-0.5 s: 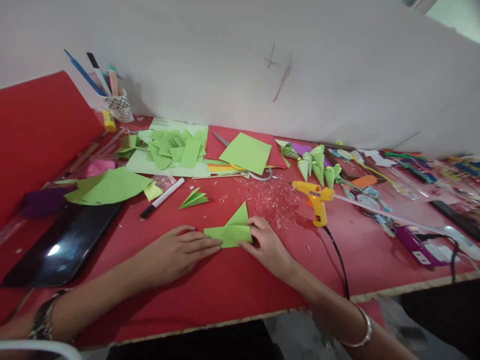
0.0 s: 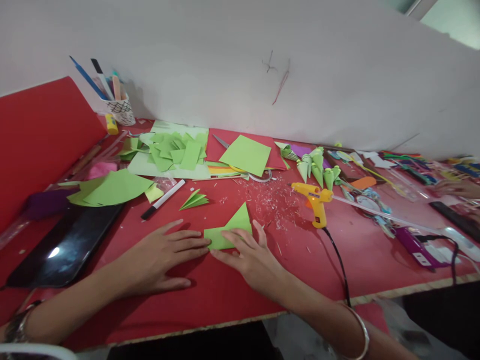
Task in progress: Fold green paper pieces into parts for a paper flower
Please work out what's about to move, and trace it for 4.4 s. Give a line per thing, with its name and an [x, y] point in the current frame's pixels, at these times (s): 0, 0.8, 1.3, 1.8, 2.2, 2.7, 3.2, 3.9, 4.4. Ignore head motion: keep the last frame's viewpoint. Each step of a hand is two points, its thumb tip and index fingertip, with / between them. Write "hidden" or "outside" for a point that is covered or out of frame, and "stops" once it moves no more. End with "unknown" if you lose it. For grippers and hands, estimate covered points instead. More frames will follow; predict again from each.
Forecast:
green folded paper sheet: [231, 231] [233, 234] [225, 230] [222, 234] [217, 243] [223, 231] [224, 245] [223, 239] [221, 231]
left hand: [192, 284]/[215, 253] [189, 275]/[212, 256] [211, 252]/[224, 224] [216, 227]/[209, 239] [217, 228]/[210, 240] [204, 217]/[198, 229] [208, 224]/[209, 230] [189, 213]/[189, 221] [212, 218]/[210, 212]
right hand: [235, 256]/[213, 252] [269, 256]/[252, 249] [231, 244]/[225, 226] [238, 223]/[230, 226] [229, 228]/[228, 232] [244, 213]/[243, 218] [224, 231]/[223, 233] [226, 223]/[229, 229] [227, 219]/[231, 224]

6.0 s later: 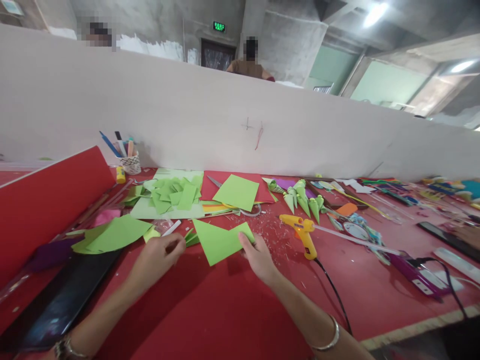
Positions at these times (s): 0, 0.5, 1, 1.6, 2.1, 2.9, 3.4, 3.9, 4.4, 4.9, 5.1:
green folded paper sheet: [218, 241] [215, 237] [213, 247] [208, 297] [183, 268] [201, 287] [212, 246] [193, 263] [203, 255] [215, 239] [203, 250]
left hand: [185, 241]/[178, 256] [203, 250]/[203, 240] [199, 249]/[203, 228] [216, 270]/[200, 284] [190, 248]/[171, 262] [194, 264]/[193, 271] [193, 260]/[200, 264] [213, 274]/[217, 276] [208, 259]/[203, 272] [172, 228]/[171, 247] [199, 252]/[191, 278]
right hand: [238, 233]/[240, 247] [232, 238]/[232, 229] [227, 248]/[221, 253] [223, 275]/[223, 280] [241, 243]/[239, 250] [218, 266]/[224, 277] [235, 235]/[232, 235] [215, 269]/[212, 249] [215, 272]/[219, 285] [223, 258]/[224, 272] [218, 267]/[218, 277]

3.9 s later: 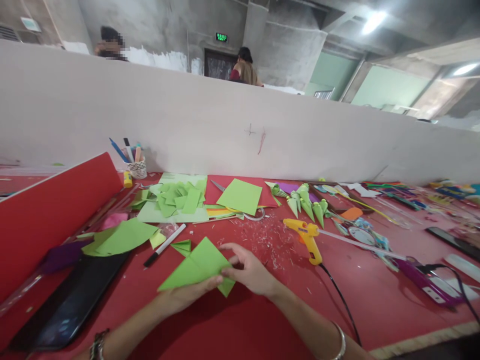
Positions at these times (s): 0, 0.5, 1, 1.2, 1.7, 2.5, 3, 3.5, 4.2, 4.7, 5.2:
green folded paper sheet: [199, 267] [208, 259] [220, 243] [208, 254] [216, 260] [218, 276] [215, 286] [213, 281] [216, 279] [217, 264] [215, 259]
green paper strip: hidden hidden hidden hidden hidden [231, 276] [227, 290] [227, 285] [232, 280] [237, 261] [234, 251]
left hand: [218, 278]/[222, 280] [213, 263]/[208, 275] [179, 232]/[177, 250] [204, 255]/[197, 282] [215, 269]/[224, 263] [217, 247]/[217, 252] [224, 244]/[213, 259] [221, 242]/[208, 257] [220, 245]/[212, 259] [215, 246]/[204, 259] [210, 240]/[198, 256]
right hand: [220, 273]/[217, 253] [221, 276]/[224, 290] [228, 262]/[229, 277] [223, 271]/[223, 281] [225, 267]/[231, 256] [228, 260]/[227, 268] [228, 253]/[234, 270] [226, 254]/[234, 268] [228, 262]/[231, 269] [234, 244]/[238, 259] [233, 247]/[241, 258]

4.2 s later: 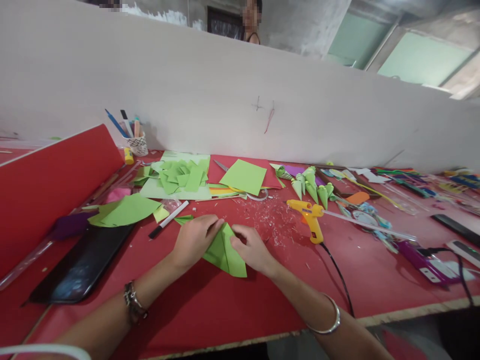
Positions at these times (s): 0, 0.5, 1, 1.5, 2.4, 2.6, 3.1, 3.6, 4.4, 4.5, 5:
green folded paper sheet: [217, 251] [219, 238] [217, 234] [217, 220] [218, 239] [216, 231] [204, 217] [200, 209] [230, 271] [231, 271] [223, 262]
green paper strip: [234, 253] [239, 236] [236, 227] [242, 214] [242, 213] [221, 182] [189, 177] stops
left hand: [222, 221]/[214, 234] [217, 221]/[206, 233] [212, 216]/[201, 230] [211, 219]/[200, 229] [207, 232]/[204, 242] [200, 222]/[196, 238] [181, 216]/[193, 216] [195, 225]/[197, 204] [213, 290]/[226, 272] [211, 280]/[227, 272] [207, 276]/[207, 283]
right hand: [230, 237]/[232, 243] [236, 221]/[240, 235] [235, 223]/[242, 234] [248, 212]/[255, 225] [243, 207]/[243, 214] [225, 181]/[225, 180] [195, 171]/[196, 169] [207, 255]/[203, 221] [251, 278]/[243, 273] [250, 280]/[240, 272] [237, 270]/[238, 271]

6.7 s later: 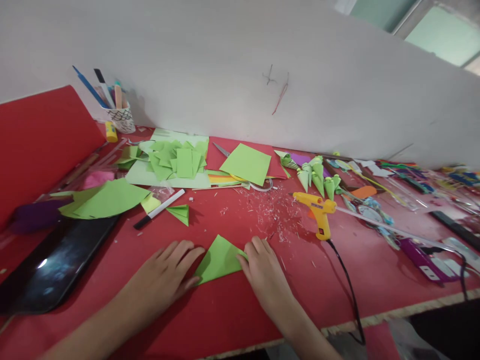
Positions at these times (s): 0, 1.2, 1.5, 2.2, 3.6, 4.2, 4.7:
green folded paper sheet: [220, 260] [237, 226] [232, 232] [229, 234] [225, 263] [224, 276] [225, 262]
left hand: [198, 273]/[203, 253] [224, 235]/[220, 241] [220, 226]/[213, 237] [219, 225]/[209, 240] [221, 245]/[209, 264] [224, 253]/[209, 273] [221, 246]/[205, 264]
right hand: [238, 250]/[245, 261] [235, 228]/[228, 225] [232, 229]/[224, 231] [233, 227]/[235, 240] [222, 243]/[223, 257] [243, 222]/[250, 245] [249, 219]/[245, 243]

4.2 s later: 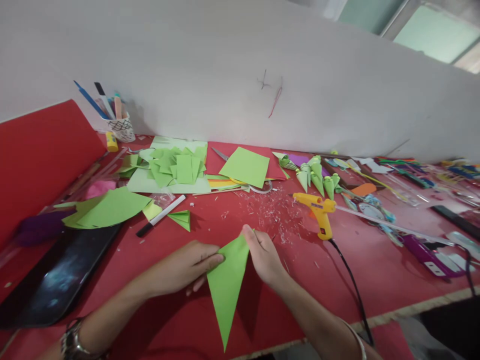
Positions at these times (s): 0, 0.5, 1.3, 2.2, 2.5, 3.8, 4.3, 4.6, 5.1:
green folded paper sheet: [227, 280] [227, 266] [231, 255] [215, 228] [210, 220] [235, 275] [241, 262] [233, 271] [225, 267]
left hand: [227, 257]/[212, 278] [223, 249]/[208, 268] [221, 244]/[210, 265] [206, 226]/[200, 244] [199, 220]/[194, 241] [213, 248]/[210, 258] [227, 249]/[222, 248] [224, 251]/[213, 269] [216, 254]/[200, 272]
right hand: [244, 225]/[252, 248] [249, 221]/[247, 246] [231, 240]/[235, 263] [226, 247]/[236, 272] [228, 248]/[236, 264] [257, 243]/[259, 259] [267, 230]/[265, 242] [249, 246]/[245, 249] [264, 238]/[263, 246]

